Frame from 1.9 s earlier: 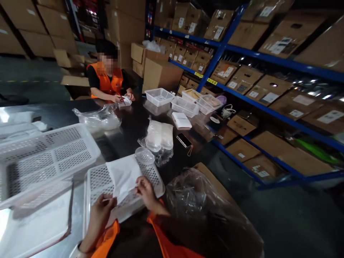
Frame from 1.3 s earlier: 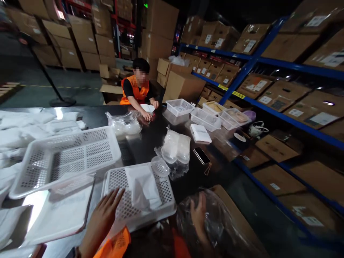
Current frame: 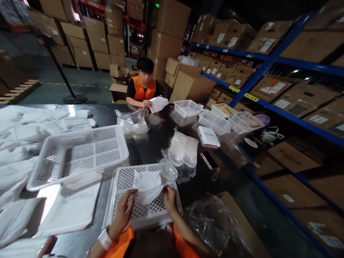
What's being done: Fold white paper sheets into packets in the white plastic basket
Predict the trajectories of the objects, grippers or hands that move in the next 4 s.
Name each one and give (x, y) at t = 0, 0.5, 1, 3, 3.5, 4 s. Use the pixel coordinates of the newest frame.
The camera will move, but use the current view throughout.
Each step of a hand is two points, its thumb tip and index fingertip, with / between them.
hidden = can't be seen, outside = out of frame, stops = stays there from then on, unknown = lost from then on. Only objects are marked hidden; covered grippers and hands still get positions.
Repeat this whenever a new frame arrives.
white paper sheet: hidden hidden hidden hidden (74, 204) (112, 188)
clear round plastic lid: (168, 170) (168, 170) (168, 170) (171, 160) hidden hidden
left hand: (134, 199)/(137, 193) (135, 191)/(137, 195) (134, 186)/(135, 192) (69, 180)/(74, 177) (76, 218)/(86, 205) (123, 193)/(128, 188)
right hand: (163, 187)/(160, 193) (165, 184)/(164, 194) (162, 182)/(161, 192) (166, 172)/(162, 164) (180, 157)/(177, 154) (173, 160)/(172, 161)

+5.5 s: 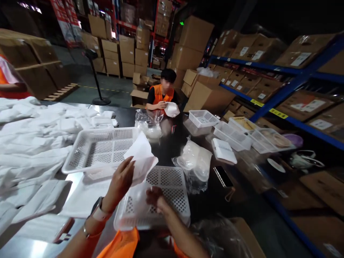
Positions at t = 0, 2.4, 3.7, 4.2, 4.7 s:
white paper sheet: (140, 156) (171, 188) stops
white paper sheet: hidden hidden (132, 215) (132, 209) (125, 203)
left hand: (131, 169)/(136, 162) (129, 190)/(132, 181) unknown

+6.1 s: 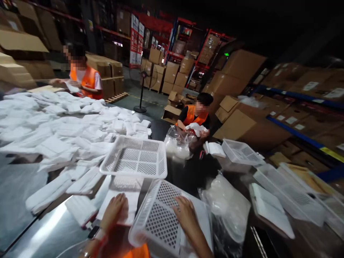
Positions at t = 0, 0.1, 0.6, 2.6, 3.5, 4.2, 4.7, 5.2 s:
white paper sheet: (199, 219) (199, 229) (211, 238) outside outside (211, 248) (213, 252) (213, 255)
left hand: (116, 206)/(126, 198) (116, 206)/(126, 199) (164, 225)/(168, 210) (160, 222)/(177, 222) (170, 207)/(179, 202) (160, 233)/(170, 231) (165, 219)/(162, 228) (162, 216)/(160, 222)
right hand: (175, 205)/(171, 197) (186, 215)/(184, 207) (178, 242)/(172, 231) outside unknown

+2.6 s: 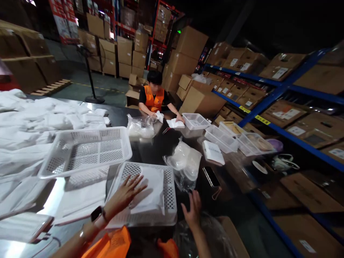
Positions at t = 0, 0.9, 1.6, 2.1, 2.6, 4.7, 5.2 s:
white paper sheet: (148, 190) (152, 166) (134, 177) (133, 178) (138, 181) hidden hidden
white paper sheet: hidden hidden hidden hidden hidden (76, 201) (88, 193)
left hand: (130, 193)/(145, 186) (133, 176)/(142, 170) (129, 200)/(139, 194) (130, 187)/(131, 196) (129, 187)/(129, 193) (85, 193)/(87, 189) (79, 183)/(82, 183)

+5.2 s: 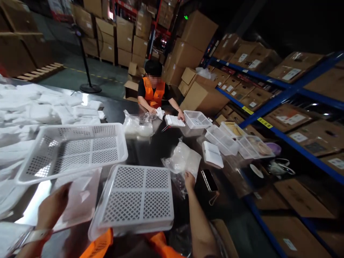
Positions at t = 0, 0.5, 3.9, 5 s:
white paper sheet: (78, 197) (114, 195) (145, 191) (142, 203)
left hand: (66, 187)/(71, 186) (109, 193)/(117, 184) (130, 207)/(123, 210) (115, 212)/(122, 201)
right hand: (186, 174)/(184, 171) (175, 169)/(173, 164) (127, 210)/(126, 213) (191, 228)/(194, 218)

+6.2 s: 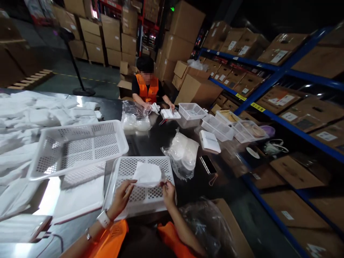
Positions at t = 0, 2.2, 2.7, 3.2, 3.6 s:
white paper sheet: hidden (85, 196) (85, 196) (84, 187) (132, 181)
right hand: (163, 182)/(159, 185) (178, 153)/(178, 153) (183, 159)/(180, 157) (187, 163)/(185, 166) (190, 165)/(186, 163)

